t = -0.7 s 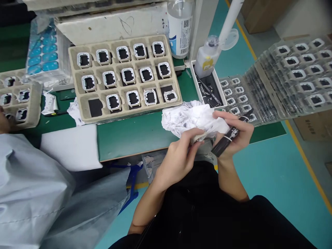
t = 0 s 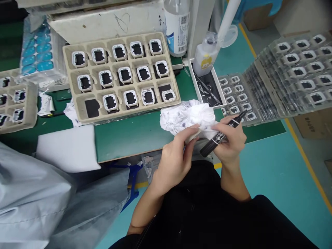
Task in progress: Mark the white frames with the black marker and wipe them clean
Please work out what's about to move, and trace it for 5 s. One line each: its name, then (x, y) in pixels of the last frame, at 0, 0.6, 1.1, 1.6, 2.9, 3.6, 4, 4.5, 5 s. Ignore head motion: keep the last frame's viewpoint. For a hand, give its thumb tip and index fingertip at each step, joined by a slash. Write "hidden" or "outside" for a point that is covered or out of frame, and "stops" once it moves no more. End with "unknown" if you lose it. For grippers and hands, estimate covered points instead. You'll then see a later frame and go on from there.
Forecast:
black marker: (222, 135) (234, 138) (267, 127) (252, 129) (253, 125) (225, 137) (226, 138) (233, 139) (227, 140)
white wiping cloth: (207, 130) (218, 130) (237, 120) (223, 120) (227, 122) (203, 127) (200, 134) (206, 131) (205, 128)
white square frame: (194, 136) (213, 144) (204, 123) (202, 128) (195, 131) (185, 132) (186, 136) (183, 136) (185, 132)
left hand: (195, 142)/(198, 128) (203, 155)/(217, 149) (207, 130)/(207, 115) (204, 135)/(213, 120) (205, 137)/(196, 125) (193, 137)/(183, 125) (193, 141)/(186, 133) (191, 141)/(181, 127) (194, 138)/(180, 126)
right hand: (208, 128)/(208, 126) (218, 130)/(224, 132) (230, 114)/(249, 118) (212, 135)/(237, 109) (225, 105)/(237, 110) (192, 130)/(207, 130) (191, 137)/(203, 135) (197, 129)/(211, 130) (201, 129)/(209, 132)

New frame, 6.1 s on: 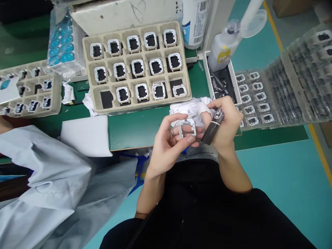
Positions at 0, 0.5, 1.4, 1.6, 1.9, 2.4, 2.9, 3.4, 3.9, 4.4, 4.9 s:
black marker: (214, 124) (214, 128) (217, 128) (219, 130) (229, 129) (238, 136) (236, 135) (222, 130) (242, 140) (236, 125) (233, 127)
white square frame: (187, 129) (183, 135) (179, 139) (176, 139) (173, 139) (174, 137) (144, 117) (103, 97) stops
left hand: (197, 136)/(186, 119) (201, 147)/(184, 125) (198, 149)/(177, 131) (194, 150)/(170, 132) (193, 149)/(170, 132) (196, 148)/(173, 126) (161, 120)/(142, 106) (113, 104)/(99, 89) (110, 101)/(103, 94) (127, 99)/(120, 89) (130, 100)/(119, 80)
right hand: (203, 111)/(207, 114) (203, 114)/(205, 114) (208, 112)/(209, 113) (203, 113)/(207, 116) (213, 112)/(216, 113) (228, 114)/(219, 120) (222, 115)/(214, 115) (205, 119)/(202, 117) (240, 134)/(219, 110) (232, 114)/(218, 103) (220, 118)/(220, 116)

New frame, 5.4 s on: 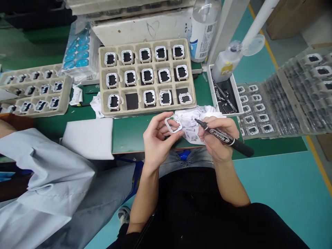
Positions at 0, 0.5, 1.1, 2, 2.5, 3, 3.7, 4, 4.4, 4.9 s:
black marker: (225, 138) (224, 142) (214, 145) (210, 143) (211, 143) (210, 143) (211, 143) (211, 143) (213, 142) (210, 144)
white square frame: (173, 124) (185, 127) stops
left hand: (187, 133)/(173, 115) (195, 136)/(185, 118) (190, 133)/(184, 120) (187, 134)/(185, 120) (185, 133)/(185, 120) (185, 133)/(185, 121) (185, 133)/(184, 121) (185, 133)/(185, 121) (186, 134)/(185, 121) (188, 134)/(184, 121)
right hand: (203, 138)/(209, 125) (199, 131)/(208, 128) (186, 129)/(190, 131) (182, 133)/(187, 130) (183, 131)/(187, 131) (184, 129)/(186, 130) (182, 130)/(186, 130) (186, 128)/(188, 130) stops

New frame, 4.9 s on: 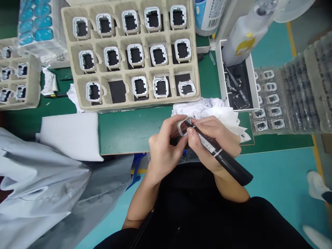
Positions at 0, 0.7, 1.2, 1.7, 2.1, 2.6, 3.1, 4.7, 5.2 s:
black marker: (218, 153) (223, 150) (223, 149) (224, 150) (231, 152) (228, 155) (228, 162) hidden hidden
white square frame: (185, 127) (184, 127) (185, 127) (184, 127) (185, 127) (183, 126) (182, 127) (125, 77) hidden
left hand: (190, 133)/(184, 118) (199, 137)/(184, 118) (194, 133)/(185, 119) (195, 134)/(186, 119) (199, 142)/(185, 118) (197, 139)/(183, 118) (196, 144)/(182, 120) (133, 82)/(125, 65) (125, 65)/(123, 61)
right hand: (186, 129)/(188, 134) (190, 127)/(193, 131) (189, 127)/(193, 131) (189, 128)/(194, 131) (194, 131)/(200, 133) (195, 136)/(202, 132) (194, 144)/(200, 143) unknown

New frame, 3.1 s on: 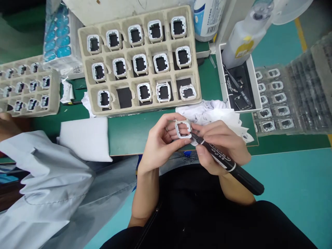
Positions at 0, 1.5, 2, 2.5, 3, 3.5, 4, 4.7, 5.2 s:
black marker: (227, 163) hidden hidden hidden (230, 149) (243, 154) (235, 153) (227, 155) (227, 154)
white square frame: (183, 129) (132, 84) hidden hidden hidden (124, 97) stops
white square frame: (144, 92) hidden hidden hidden (149, 89) (172, 127) (181, 126) (188, 128) (189, 128)
left hand: (198, 145)/(184, 122) (138, 88)/(131, 73) (131, 73)/(129, 69) (151, 88)/(150, 74) (149, 95)/(151, 80) (185, 137)/(173, 114) (194, 136)/(186, 116) (194, 137)/(190, 122) (192, 136)/(190, 122)

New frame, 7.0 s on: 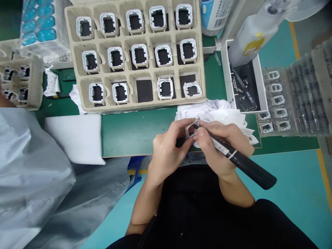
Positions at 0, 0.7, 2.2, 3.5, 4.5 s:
black marker: (235, 156) (240, 157) (239, 159) (252, 163) (251, 164)
white square frame: (192, 129) (192, 129) (193, 130) (143, 87) (143, 88)
white square frame: (165, 89) (165, 89) (165, 89) (165, 89) (171, 120)
left hand: (193, 135)/(193, 121) (207, 142)/(193, 121) (201, 141)/(194, 123) (153, 95)/(143, 72) (167, 117)/(159, 101)
right hand: (197, 129)/(200, 134) (200, 132)/(205, 136) (200, 131)/(203, 138) (217, 136)/(222, 140) (214, 136)/(224, 137)

